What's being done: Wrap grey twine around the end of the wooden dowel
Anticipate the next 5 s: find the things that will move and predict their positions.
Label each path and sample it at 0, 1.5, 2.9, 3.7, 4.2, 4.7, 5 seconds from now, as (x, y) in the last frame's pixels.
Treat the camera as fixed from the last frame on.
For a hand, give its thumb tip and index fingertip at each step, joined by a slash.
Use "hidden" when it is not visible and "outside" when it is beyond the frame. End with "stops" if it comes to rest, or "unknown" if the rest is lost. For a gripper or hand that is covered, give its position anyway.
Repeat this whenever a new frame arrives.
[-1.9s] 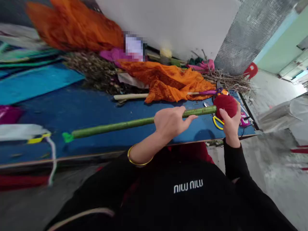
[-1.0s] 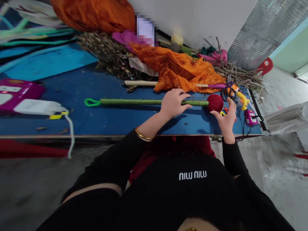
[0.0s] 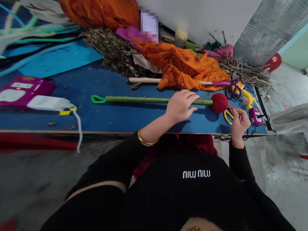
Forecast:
green stem with red ball head: (161, 101) (162, 100) (187, 105) (192, 97) (186, 101) (233, 54) outside
left hand: (197, 108)/(199, 97) (191, 106)/(190, 99) (202, 103)/(199, 106) (211, 101)/(205, 100) (213, 102)/(199, 102) (235, 48)/(210, 68) unknown
right hand: (236, 110)/(233, 112) (212, 106)/(223, 92) (237, 112)/(257, 84) (244, 109)/(260, 79) (241, 115)/(257, 83) (217, 97)/(223, 75) (219, 74)/(211, 75)

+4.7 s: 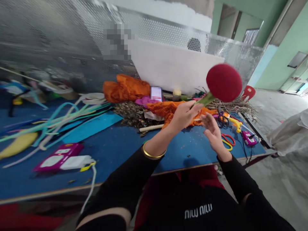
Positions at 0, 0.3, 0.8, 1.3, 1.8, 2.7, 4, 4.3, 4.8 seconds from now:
green stem with red ball head: (205, 101) (209, 69) (205, 123) (190, 111) (218, 135) (218, 138) (217, 141) (218, 142) (207, 134)
left hand: (203, 100)/(193, 111) (201, 35)/(221, 63) (195, 111)/(191, 89) (158, 105)/(146, 101) (189, 136)/(186, 114) (186, 121)/(185, 119) (187, 124)/(174, 110) (186, 131)/(175, 117) (179, 121)/(168, 108)
right hand: (203, 127)/(206, 111) (199, 114)/(196, 114) (222, 153)/(221, 155) (192, 96)/(197, 97) (217, 137)/(219, 133) (219, 140)/(218, 134) (216, 143)/(215, 135) (217, 144)/(216, 136) (218, 142)/(220, 135)

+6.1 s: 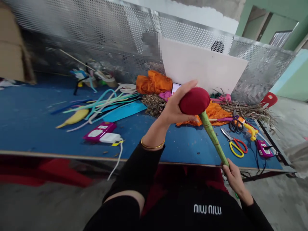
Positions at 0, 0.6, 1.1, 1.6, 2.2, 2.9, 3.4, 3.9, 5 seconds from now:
green stem with red ball head: (212, 135) (218, 139) (216, 144) (214, 133) (217, 133) (220, 129) (214, 138) (217, 128) hidden
left hand: (198, 125)/(198, 85) (205, 123)/(210, 94) (208, 110)/(212, 106) (199, 87)/(202, 91) (209, 103)/(203, 88) (204, 94)/(200, 88) (210, 100)/(211, 98) (203, 99)/(198, 88) (190, 118)/(190, 116)
right hand: (223, 164)/(222, 169) (228, 166)/(227, 173) (227, 169)/(226, 177) (229, 165)/(231, 168) (230, 166)/(233, 173) (234, 167)/(235, 170) (230, 174)/(230, 181) (235, 164)/(237, 168) unknown

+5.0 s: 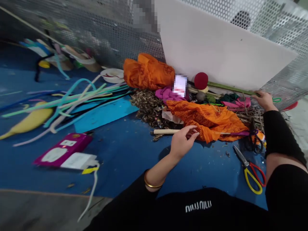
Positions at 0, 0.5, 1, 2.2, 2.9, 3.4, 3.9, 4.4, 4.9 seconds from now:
green stem with red ball head: hidden (220, 101) (220, 101) (220, 101) (220, 101) (214, 99) (256, 73) (296, 71) (250, 94)
left hand: (198, 133)/(198, 129) (207, 136)/(205, 131) unknown

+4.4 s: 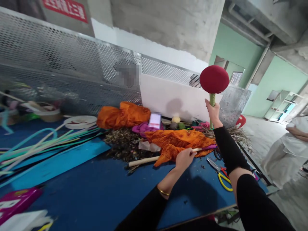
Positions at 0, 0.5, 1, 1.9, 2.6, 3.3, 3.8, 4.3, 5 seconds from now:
green stem with red ball head: (212, 103) (202, 116) (197, 112) (193, 121) (191, 117) (184, 123) stops
grey twine ball: (175, 125) (175, 125) (175, 125) (175, 125) (175, 125) (168, 127) (171, 127) (173, 133) (179, 147)
left hand: (195, 153)/(193, 157) (158, 129)/(156, 122) (175, 136)/(173, 132) (183, 145)/(181, 142) (187, 151)/(184, 148) (187, 155)/(183, 153) (187, 155)/(184, 154) (186, 153)/(185, 152) (181, 142)/(182, 141)
right hand: (204, 99)/(207, 107) (195, 116)/(200, 115) (187, 112)/(194, 112) (188, 121)/(191, 120) (186, 117)/(187, 116) (171, 126)/(166, 126) (172, 126)/(170, 125) unknown

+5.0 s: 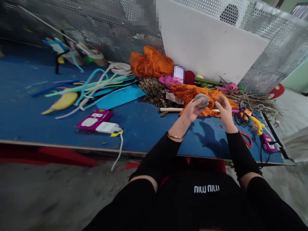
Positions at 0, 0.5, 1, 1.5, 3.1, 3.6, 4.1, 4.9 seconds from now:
grey twine ball: (201, 101) (189, 95) (185, 90) (187, 94) (184, 129) stops
left hand: (204, 98)/(205, 98) (189, 94)/(190, 93) (184, 90)/(189, 90) (186, 92)/(189, 93) (266, 143)/(260, 145) (252, 160)/(239, 155) (229, 137)/(228, 140) (201, 100)/(203, 99)
right hand: (212, 104)/(214, 96) (207, 76)/(210, 83) (197, 91)/(199, 92) (209, 64)/(209, 62) (223, 88)/(221, 87) (255, 78)/(242, 85) (260, 78)/(249, 77) (217, 110)/(216, 110)

